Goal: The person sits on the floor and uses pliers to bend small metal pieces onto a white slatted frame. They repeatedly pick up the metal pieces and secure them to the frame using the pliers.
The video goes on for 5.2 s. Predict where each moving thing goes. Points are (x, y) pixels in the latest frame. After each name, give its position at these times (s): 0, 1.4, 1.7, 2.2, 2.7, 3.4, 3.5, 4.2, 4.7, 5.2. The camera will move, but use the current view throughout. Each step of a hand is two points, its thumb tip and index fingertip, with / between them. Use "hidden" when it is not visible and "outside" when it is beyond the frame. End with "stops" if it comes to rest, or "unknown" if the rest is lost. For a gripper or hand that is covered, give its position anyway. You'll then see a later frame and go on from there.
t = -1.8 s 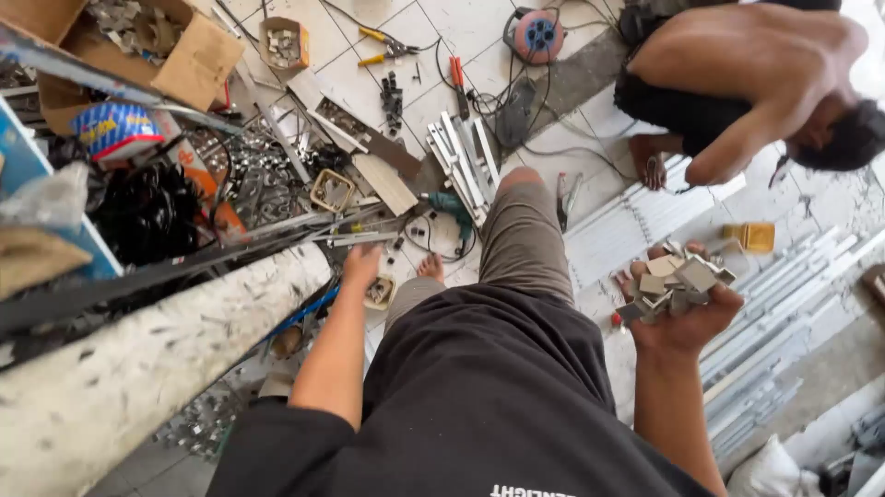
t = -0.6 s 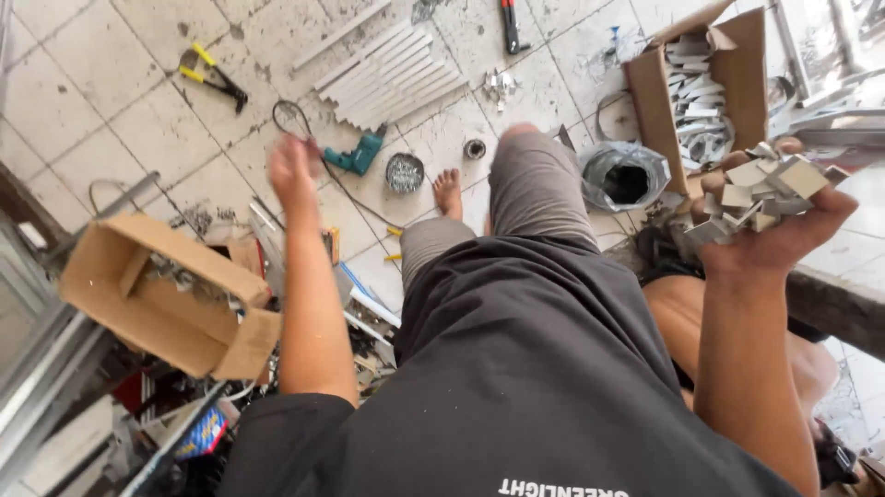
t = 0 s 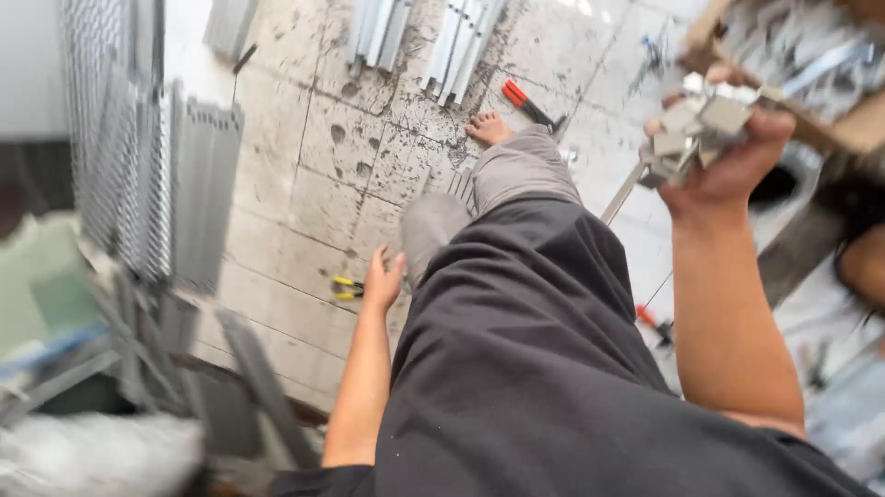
bunch of small aluminium angle brackets: (698, 127) (440, 270) (573, 202) (564, 172) stops
yellow-handled tin snips: (561, 330) (561, 330) (561, 330) (576, 323) (532, 318) (464, 309) (465, 307) (460, 247) (454, 241) (473, 248)
left hand: (401, 256)/(388, 245) (479, 161)/(488, 161) (518, 153)/(533, 157) (533, 165)/(552, 183) (542, 145)/(556, 149) (545, 176)/(544, 171) (546, 174)/(545, 171) (546, 172)/(546, 179) (543, 178)/(547, 177) (514, 210)/(519, 211)
right hand: (755, 113)/(710, 77) (468, 274)/(470, 269) (568, 198)/(574, 202) (563, 299)/(569, 303) (458, 243)/(463, 248) (427, 256)/(439, 260) (450, 287)/(466, 289) (452, 240)/(452, 235) (447, 233)/(454, 237) (467, 238)/(481, 247)

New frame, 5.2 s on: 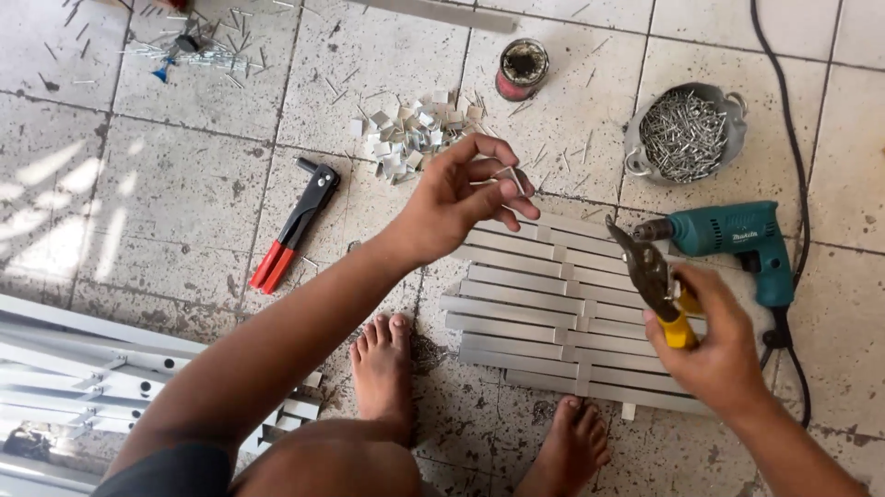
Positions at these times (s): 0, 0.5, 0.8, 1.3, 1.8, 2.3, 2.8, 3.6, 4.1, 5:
yellow-handled tin snips: (660, 293) (696, 289) (696, 285) (690, 289) (705, 291) (778, 302) (726, 307) (693, 290) (618, 412) (617, 325)
small aluminium angle bracket: (510, 181) (561, 248) (557, 260) (562, 270) (570, 263) (560, 248) (590, 276) (551, 213) (573, 101) (589, 69)
left hand: (514, 188)/(510, 172) (553, 250)/(551, 166) (543, 253)/(557, 170) (495, 234)/(605, 201) (567, 262)/(605, 192) (560, 255)/(571, 202) (581, 278)/(584, 231) (554, 213)/(568, 181) (554, 149)/(557, 137) (476, 178)/(475, 155)
right hand: (647, 325)/(666, 273) (662, 313)/(681, 242) (676, 317)/(675, 233) (687, 317)/(674, 237) (670, 320)/(673, 234) (738, 309)/(762, 248) (716, 332)/(727, 250) (706, 329)/(715, 289) (622, 458)/(649, 420) (608, 385)/(627, 314)

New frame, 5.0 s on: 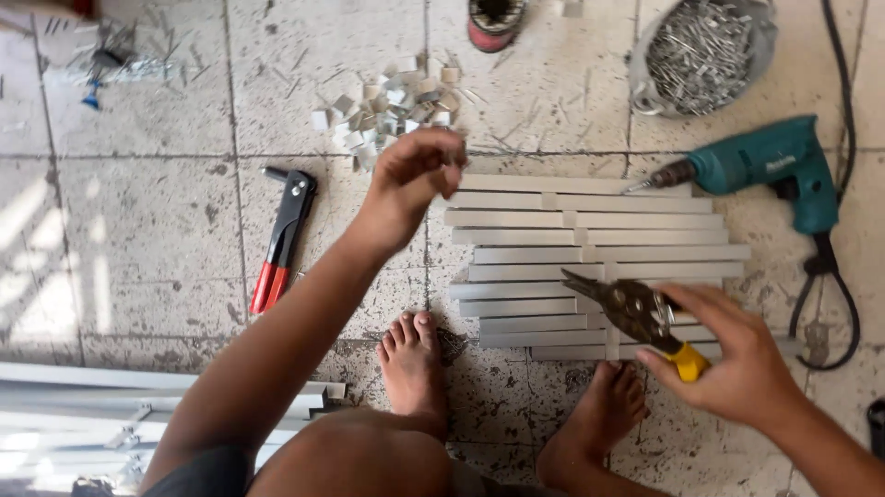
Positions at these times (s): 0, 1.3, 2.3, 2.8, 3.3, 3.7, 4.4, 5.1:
yellow-handled tin snips: (650, 320) (664, 300) (702, 296) (677, 302) (667, 284) (650, 299) (696, 302) (660, 304)
small aluminium angle bracket: (451, 163) (530, 325) (570, 74) hidden hidden hidden hidden hidden
small aluminium angle bracket: hidden hidden hidden (448, 147) (525, 232) (536, 289) (565, 103) (548, 57)
left hand: (459, 173)/(452, 147) (526, 328)/(533, 316) (546, 95)/(553, 73) (457, 154)/(458, 135) (531, 238)/(538, 228) (537, 287)/(540, 278) (576, 126)/(559, 129) (443, 123)/(437, 122)
right hand: (645, 363)/(656, 285) (700, 312)/(682, 247) (689, 330)/(713, 279) (672, 341)/(692, 284) (666, 334)/(687, 257) (668, 341)/(661, 255) (695, 344)/(708, 284) (669, 346)/(676, 286)

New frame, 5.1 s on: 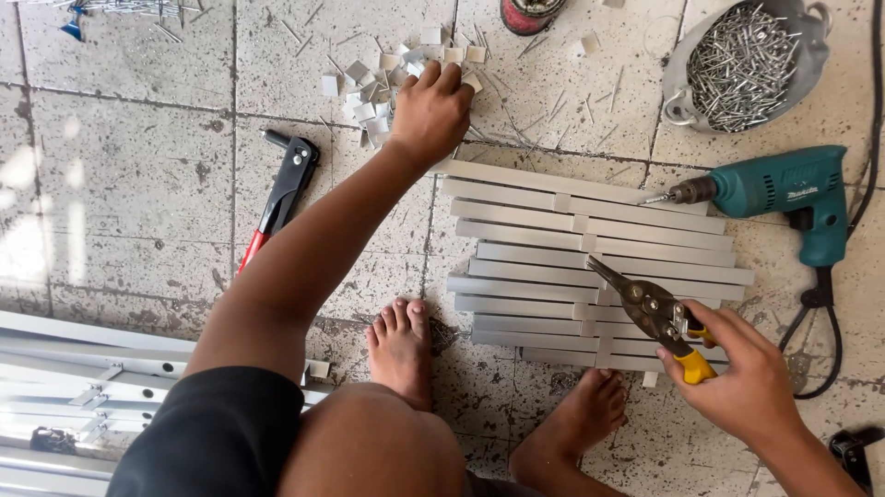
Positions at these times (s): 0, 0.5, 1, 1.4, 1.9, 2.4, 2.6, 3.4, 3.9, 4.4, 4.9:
yellow-handled tin snips: (664, 319) (676, 304) (655, 317) (686, 315) (704, 323) (668, 328) (670, 317) (647, 310) (653, 311) (682, 308) (668, 312)
small aluminium angle bracket: hidden (526, 185) (573, 298) (589, 276) hidden hidden hidden hidden hidden hidden hidden
small aluminium angle bracket: hidden hidden hidden hidden hidden (474, 125) (501, 156) (566, 272) (581, 306) (579, 121) hidden
left hand: (463, 103)/(457, 101) (526, 183)/(523, 183) (580, 315)/(578, 290) (585, 279)/(587, 265) (571, 62)/(555, 47) (476, 125)/(472, 118) (508, 171)/(505, 159) (562, 280)/(565, 265) (578, 313)/(584, 296) (579, 116)/(575, 125) (437, 88)/(426, 77)
right hand: (667, 361)/(684, 302) (668, 355)/(699, 282) (653, 356)/(678, 278) (687, 335)/(714, 284) (677, 366)/(708, 314) (656, 368)/(680, 313) (660, 365)/(687, 305) (643, 352)/(668, 278) (683, 331)/(683, 284) (685, 348)/(696, 297) (673, 355)/(683, 302)

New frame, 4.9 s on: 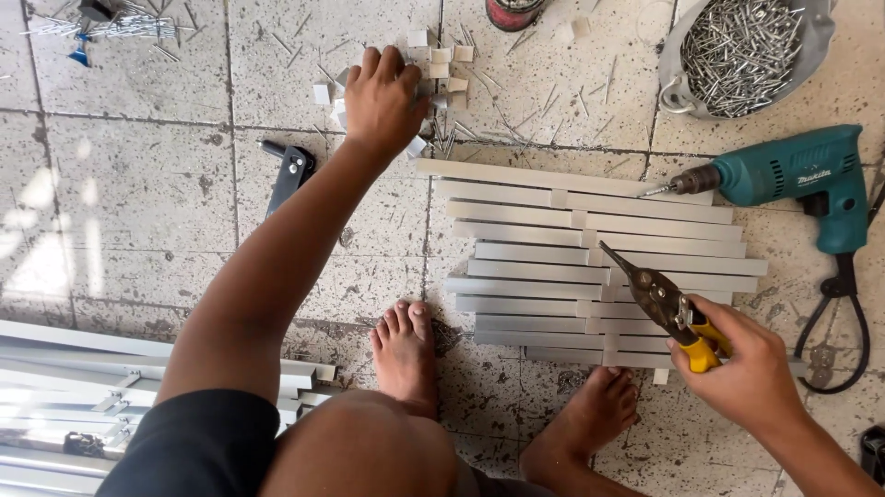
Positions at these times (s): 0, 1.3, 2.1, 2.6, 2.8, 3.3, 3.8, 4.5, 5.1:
yellow-handled tin snips: (669, 309) (661, 299) (673, 320) (680, 301) (692, 315) (679, 314) (680, 297) (659, 295) (729, 280)
small aluminium angle bracket: hidden (520, 247) (560, 315) (523, 252) (563, 114) hidden hidden hidden hidden
small aluminium angle bracket: hidden hidden hidden hidden hidden (451, 93) (538, 226) (542, 293) (555, 264)
left hand: (426, 90)/(415, 80) (517, 262)/(526, 241) (556, 323)/(560, 306) (525, 247)/(522, 241) (565, 127)/(560, 133) (455, 100)/(451, 90) (541, 228)/(566, 202) (531, 296)/(524, 234) (544, 269)/(544, 210)
right hand: (675, 353)/(685, 298) (669, 341)/(698, 269) (688, 372)/(702, 284) (714, 340)/(719, 282) (711, 368)/(723, 297) (696, 362)/(708, 300) (678, 353)/(708, 271) (679, 355)/(682, 252) (734, 306)/(744, 253)

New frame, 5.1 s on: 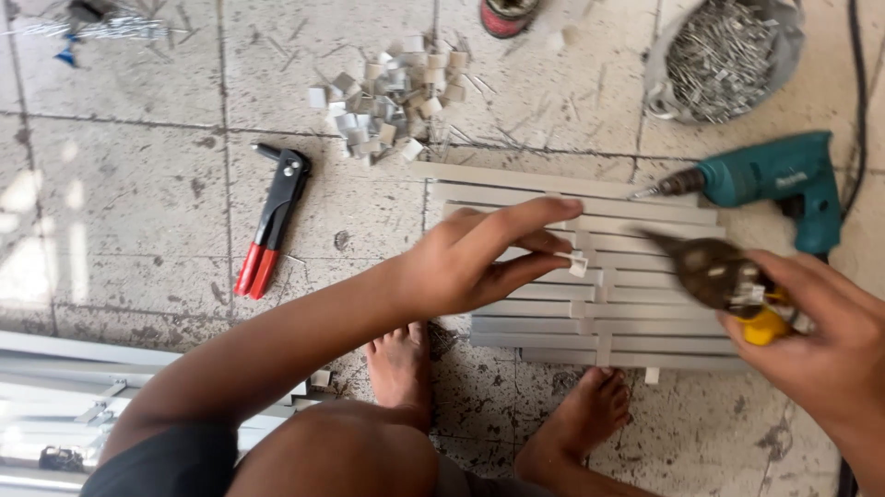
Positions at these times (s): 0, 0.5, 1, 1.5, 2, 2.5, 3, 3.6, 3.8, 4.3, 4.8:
yellow-handled tin snips: (729, 280) (725, 283) (704, 290) (718, 305) (677, 309) (680, 297) (705, 312) (690, 307) (696, 295) (652, 302) (659, 310)
small aluminium angle bracket: hidden hidden hidden (392, 51) (585, 269) (590, 281) (607, 48) hidden hidden hidden hidden
small aluminium angle bracket: hidden hidden hidden hidden hidden hidden hidden (469, 101) (497, 172) (542, 282) (562, 320)
left hand: (562, 268)/(566, 210) (548, 70)/(548, 31) (398, 69)/(396, 52) (404, 54)/(399, 54) (575, 272)/(569, 262) (574, 283)/(573, 273) (547, 66)/(552, 19) (463, 100)/(466, 101) (499, 176)/(513, 178) (541, 285)/(534, 201) (555, 317)/(544, 223)
right hand: (734, 305)/(742, 253) (704, 331)/(744, 281) (691, 340)/(728, 283) (701, 357)/(744, 298) (676, 372)/(700, 272) (696, 335)/(710, 277) (707, 357)/(726, 299) (699, 354)/(714, 287) (700, 347)/(722, 279) (667, 347)/(679, 263) (657, 344)/(678, 275)

